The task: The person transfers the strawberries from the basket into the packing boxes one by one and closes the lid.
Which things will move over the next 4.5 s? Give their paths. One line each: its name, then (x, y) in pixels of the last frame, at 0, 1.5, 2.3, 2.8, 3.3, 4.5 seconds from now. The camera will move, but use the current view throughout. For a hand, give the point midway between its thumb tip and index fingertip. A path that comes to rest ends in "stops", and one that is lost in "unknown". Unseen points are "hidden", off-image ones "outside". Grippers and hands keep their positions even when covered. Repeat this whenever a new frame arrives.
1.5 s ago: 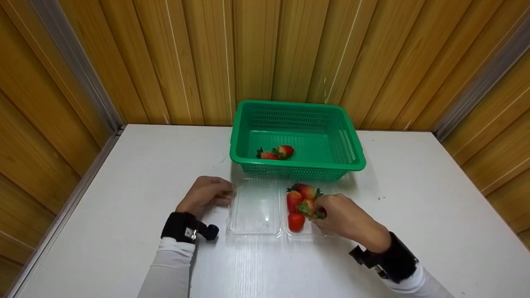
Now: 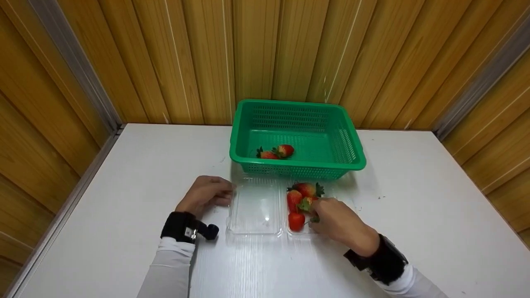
right hand: (319, 226) (317, 205) (318, 185) (318, 166) (316, 156) (304, 146)

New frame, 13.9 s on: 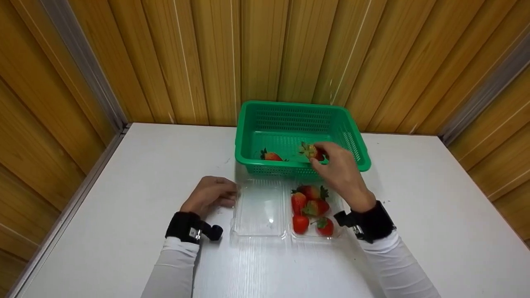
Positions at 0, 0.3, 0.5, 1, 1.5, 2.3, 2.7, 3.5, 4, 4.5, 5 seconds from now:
red strawberry with pale shoulders: (315, 152) (319, 154) (321, 157) (324, 165) (323, 175) (318, 191) (318, 201) (317, 220) (314, 225) stops
right hand: (317, 156) (322, 159) (325, 160) (329, 170) (327, 180) (319, 195) (320, 204) (319, 226) (315, 232) stops

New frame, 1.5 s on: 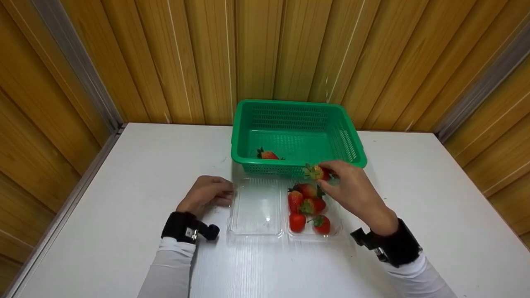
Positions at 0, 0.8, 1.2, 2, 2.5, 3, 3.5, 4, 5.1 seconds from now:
red strawberry with pale shoulders: (319, 173) (315, 189) (314, 199) (314, 218) (311, 223) (309, 223) (309, 224) stops
right hand: (324, 178) (315, 194) (316, 202) (315, 224) (311, 230) (310, 230) (309, 231) (309, 232) (309, 213)

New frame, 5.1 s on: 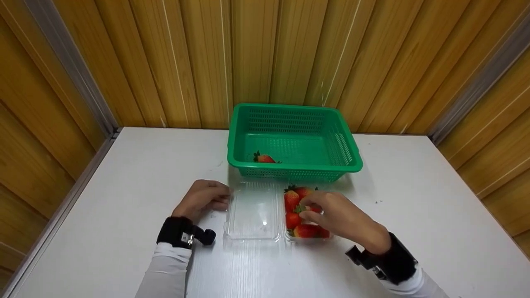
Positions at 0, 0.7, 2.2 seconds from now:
right hand: (305, 216) (301, 195) (299, 162)

